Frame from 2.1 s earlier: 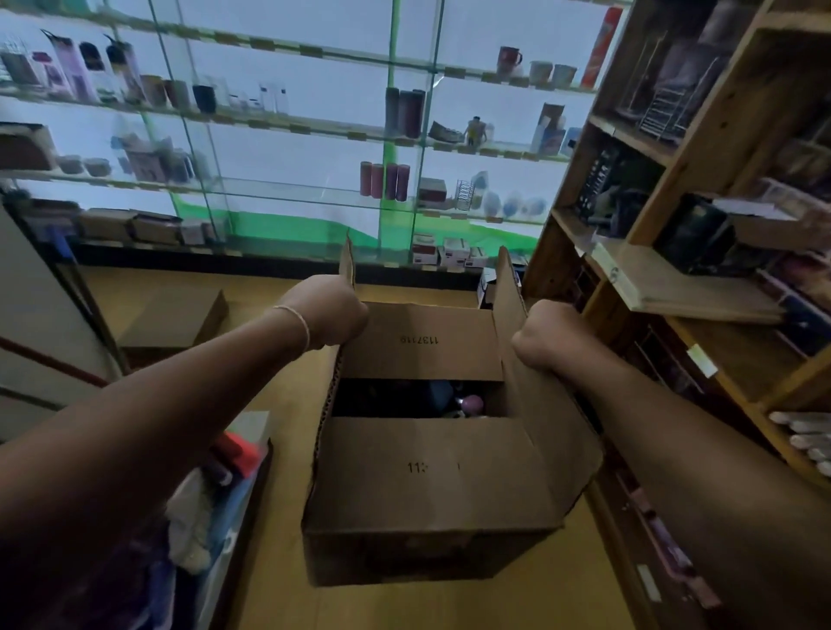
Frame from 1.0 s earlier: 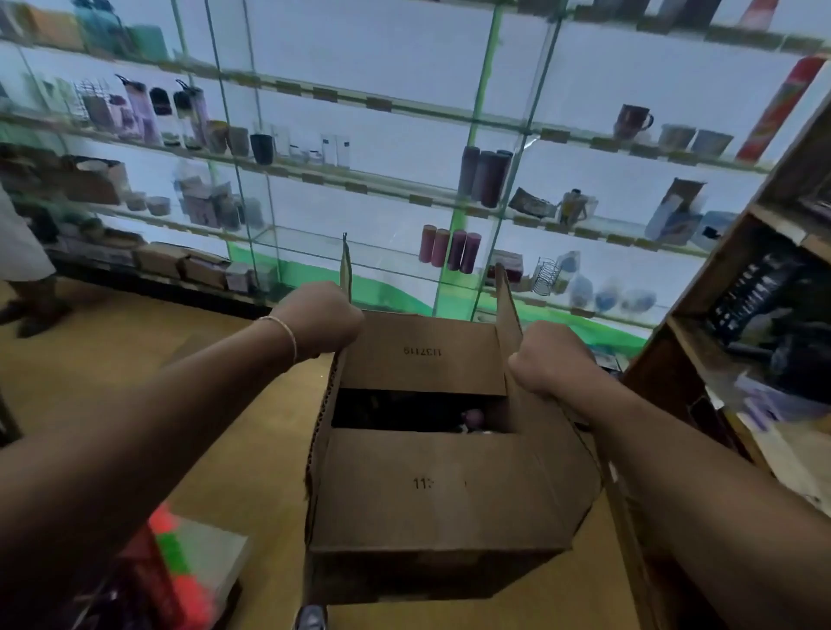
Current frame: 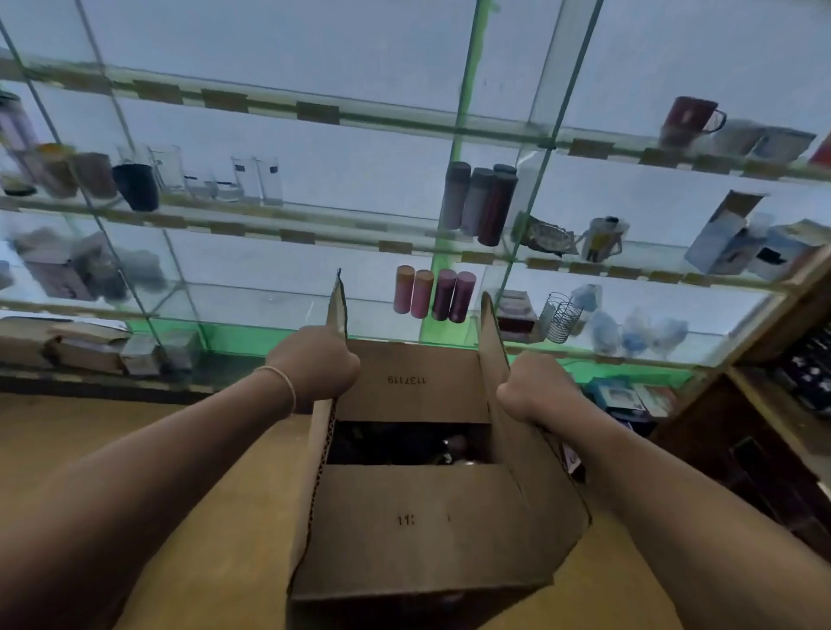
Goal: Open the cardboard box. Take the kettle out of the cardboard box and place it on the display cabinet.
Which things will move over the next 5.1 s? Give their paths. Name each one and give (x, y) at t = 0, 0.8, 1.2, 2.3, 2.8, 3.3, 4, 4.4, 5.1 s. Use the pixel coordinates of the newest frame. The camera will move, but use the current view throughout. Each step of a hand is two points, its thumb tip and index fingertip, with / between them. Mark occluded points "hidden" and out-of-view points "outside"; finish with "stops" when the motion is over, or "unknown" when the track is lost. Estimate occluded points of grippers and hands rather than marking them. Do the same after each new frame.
brown cardboard box: (422, 481) (510, 336) (518, 355) (524, 431) (518, 449) (514, 457) (505, 466) (506, 462) (501, 450)
left hand: (339, 358)/(332, 373) (487, 288)/(480, 286) (516, 316)/(508, 317) (524, 402)/(515, 400) (514, 413)/(507, 412) (504, 407)/(516, 401) (489, 432)/(499, 423) (492, 438)/(505, 436) (464, 435)/(460, 437)
right hand: (516, 388)/(519, 391) (570, 344)/(572, 342) (576, 390)/(581, 380) (536, 484)/(537, 476) (537, 509)/(534, 504) (515, 521)/(540, 528) (518, 521)/(524, 534) (499, 490)/(510, 499) (464, 465)/(458, 469)

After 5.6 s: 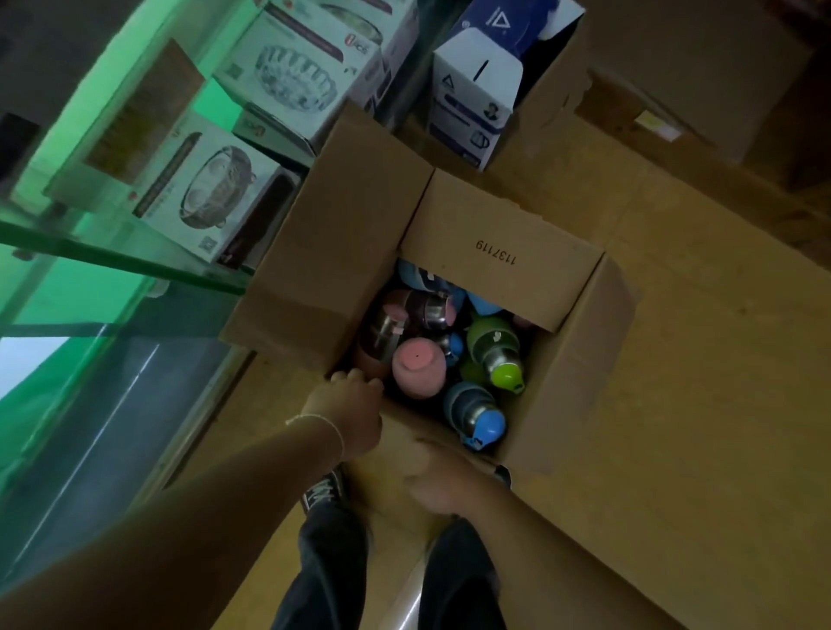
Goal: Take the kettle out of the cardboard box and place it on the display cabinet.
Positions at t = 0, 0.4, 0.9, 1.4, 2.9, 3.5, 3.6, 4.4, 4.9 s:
brown cardboard box: (441, 338) (443, 338) (460, 338) (497, 311) (445, 325) stops
small glass bottle with blue sleeve and cap: (423, 279) (423, 279) (423, 279) (423, 279) (432, 267) (438, 266) (444, 266) outside hidden
left hand: (375, 411)/(372, 395) (423, 337)/(416, 319) (454, 332)/(453, 307) (457, 314)/(459, 299) (416, 301)/(412, 291) (403, 272)/(398, 272) (401, 268)/(397, 269) unknown
right hand: (404, 471)/(414, 439) (491, 335)/(485, 329) (537, 304)/(530, 310) (574, 239)/(582, 230) (456, 257)/(464, 267) (451, 254)/(470, 268) (463, 254)/(478, 262) unknown

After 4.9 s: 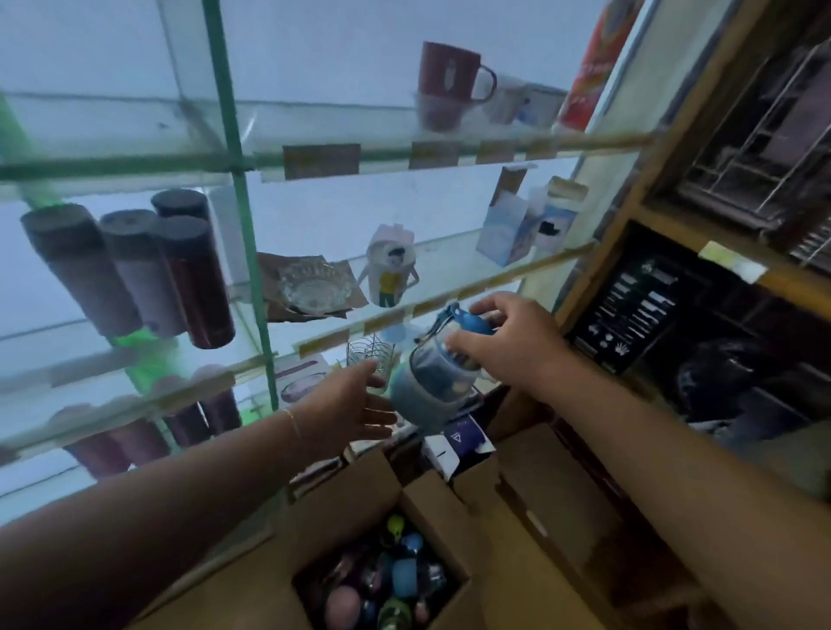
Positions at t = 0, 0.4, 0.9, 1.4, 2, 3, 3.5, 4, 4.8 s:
small glass bottle with blue sleeve and cap: (438, 372) (385, 237) outside outside outside outside outside stops
left hand: (379, 364)/(391, 391) (305, 247)/(321, 288) outside outside outside outside outside outside (321, 328)/(340, 346)
right hand: (447, 335)/(469, 311) (378, 170)/(402, 130) outside outside outside outside outside outside (440, 367)/(449, 350)

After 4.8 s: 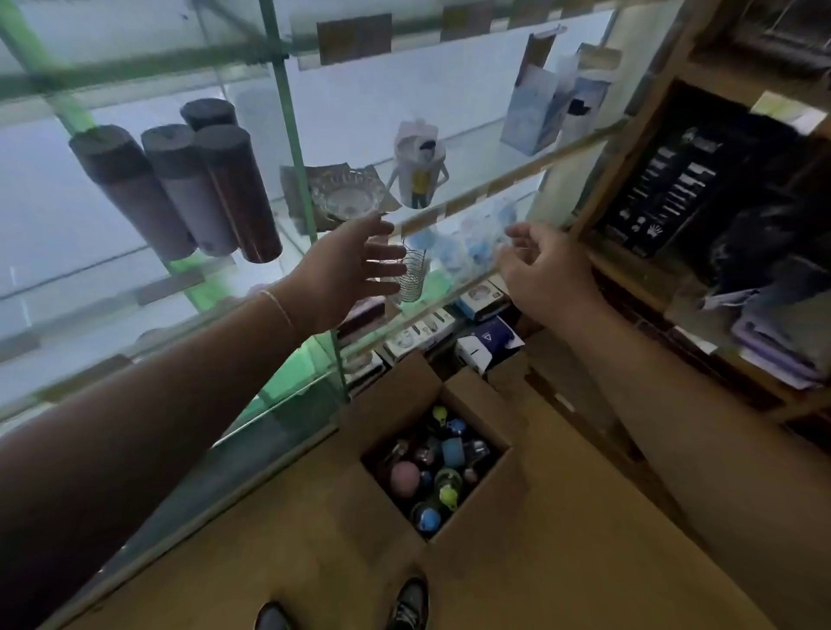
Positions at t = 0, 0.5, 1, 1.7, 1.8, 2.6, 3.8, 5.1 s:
small glass bottle with pink sleeve and cap: (405, 478) (405, 478) (405, 478) (401, 475) (401, 476) (440, 421) outside outside
left hand: (384, 215)/(400, 235) (407, 344)/(415, 353) (386, 406)/(388, 415) (365, 439)/(368, 445) (362, 438)/(365, 445) (396, 386)/(396, 398) outside outside
right hand: (498, 243)/(502, 229) (463, 369)/(467, 362) (422, 440)/(433, 437) (387, 472)/(415, 461) (389, 472)/(414, 465) (440, 412)/(460, 415) (474, 12)/(432, 63) outside

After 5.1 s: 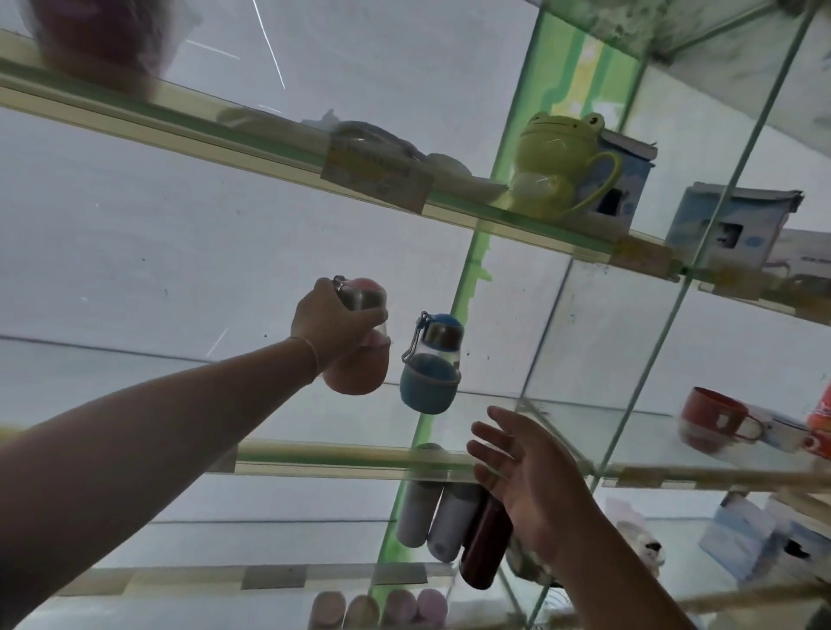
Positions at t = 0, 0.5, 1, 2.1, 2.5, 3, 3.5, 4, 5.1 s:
small glass bottle with blue sleeve and cap: (432, 365) (429, 363) (430, 361) (498, 392) hidden hidden hidden hidden hidden
small glass bottle with pink sleeve and cap: (358, 340) (360, 353) (365, 355) (448, 393) hidden hidden hidden hidden hidden
left hand: (385, 310)/(347, 292) (385, 327)/(348, 308) (397, 337)/(353, 310) (648, 569)/(643, 547) outside outside outside outside outside
right hand: (487, 417)/(480, 414) (431, 370)/(429, 370) (432, 382)/(430, 379) (721, 571)/(711, 558) outside outside outside outside outside

